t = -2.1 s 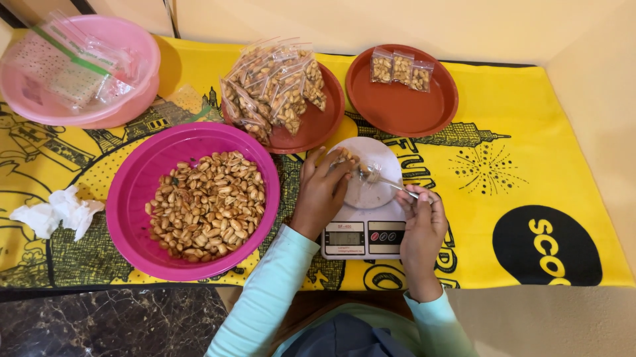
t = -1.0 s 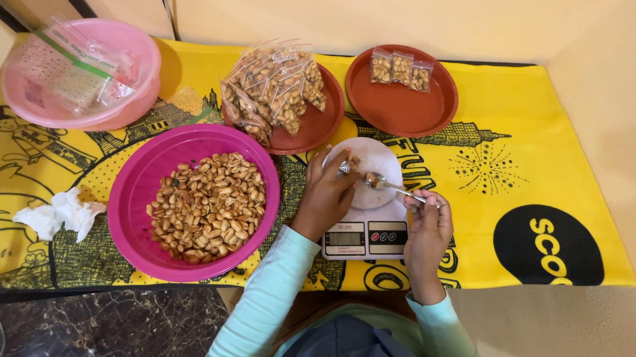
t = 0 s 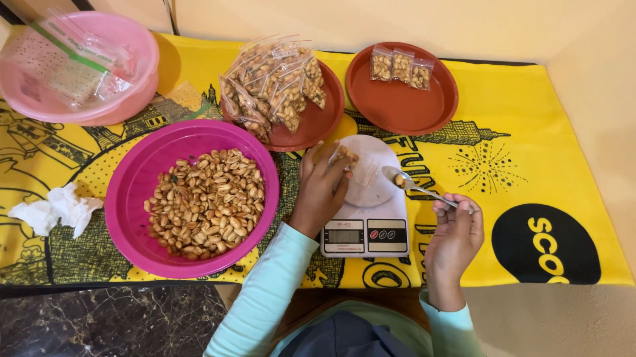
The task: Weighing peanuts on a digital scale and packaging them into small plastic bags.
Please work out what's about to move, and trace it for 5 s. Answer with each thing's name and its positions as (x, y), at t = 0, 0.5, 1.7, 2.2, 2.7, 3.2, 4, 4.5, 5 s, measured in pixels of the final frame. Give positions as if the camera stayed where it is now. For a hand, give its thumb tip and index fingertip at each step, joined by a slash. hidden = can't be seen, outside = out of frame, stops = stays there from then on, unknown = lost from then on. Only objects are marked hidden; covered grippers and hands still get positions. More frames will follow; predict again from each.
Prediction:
metal spoon: (422, 190) (403, 201) (422, 191) (405, 188) (386, 184) (384, 184) (391, 185) (389, 186) (394, 181)
right hand: (467, 205)/(457, 198) (442, 214)/(431, 208) (459, 197)/(449, 191) (435, 198)/(427, 190) (414, 193)/(404, 185) (412, 195)/(401, 186) (416, 196)/(407, 188) (415, 196)/(406, 189) (424, 192)/(413, 183)

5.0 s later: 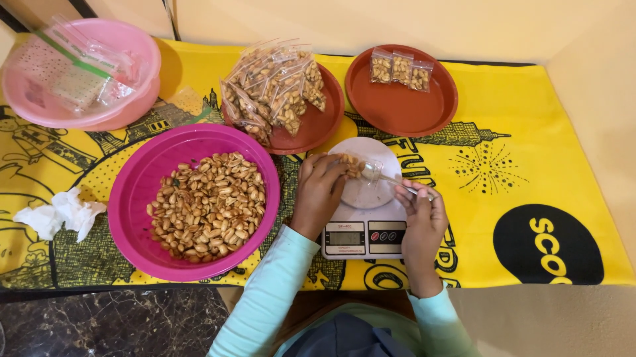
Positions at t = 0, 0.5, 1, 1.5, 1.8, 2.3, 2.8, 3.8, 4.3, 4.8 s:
metal spoon: (394, 181) (401, 186) (410, 189) (406, 186) (397, 184) (396, 182) (407, 188) (411, 187) (437, 188) (439, 190)
left hand: (345, 176)/(347, 166) (346, 177)/(346, 167) (346, 175)/(347, 166) (365, 186)/(365, 172) (364, 184)/(364, 171) (363, 183)/(363, 174) (361, 181)/(363, 175) (365, 181)/(359, 176) (357, 173)/(356, 164) (346, 168)/(345, 161)
right hand: (424, 192)/(413, 184) (436, 193)/(424, 186) (444, 195)/(433, 190) (433, 197)/(424, 190) (421, 198)/(411, 192) (427, 194)/(414, 189) (443, 189)/(428, 186) (443, 188)/(430, 184) (474, 195)/(461, 190) (481, 199)/(469, 194)

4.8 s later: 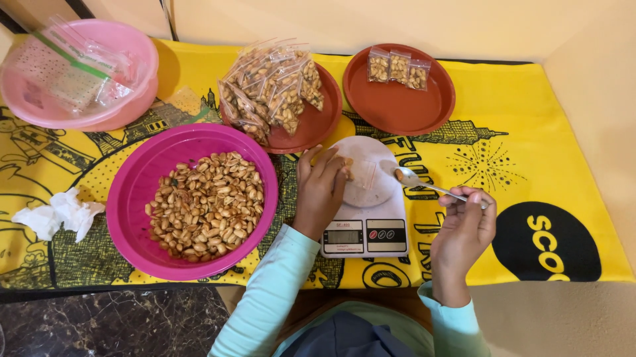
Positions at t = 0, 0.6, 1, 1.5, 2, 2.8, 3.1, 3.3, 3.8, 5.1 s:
metal spoon: (437, 188) (278, 210) (244, 229) (253, 224) stops
small clear zip bag of peanuts: (355, 172) (354, 172) (353, 171) (352, 172) (356, 170) (362, 182) (363, 185) (363, 186) (362, 183) (365, 189)
left hand: (345, 167)/(343, 160) (346, 170)/(340, 151) (343, 170)/(337, 146) (350, 175)/(340, 148) (356, 177)/(342, 153) (365, 187)/(360, 173) (364, 184)/(362, 177) (358, 185)/(362, 177) (358, 181)/(352, 166) (364, 183)/(363, 181)
right hand: (479, 197)/(467, 193) (302, 233)/(289, 224) (249, 262)/(239, 249) (358, 188)/(370, 168) (368, 172)/(376, 170) (366, 187)/(374, 174) (367, 187)/(376, 172) (368, 187)/(376, 171) (371, 182)/(370, 176) (363, 187)/(364, 182)

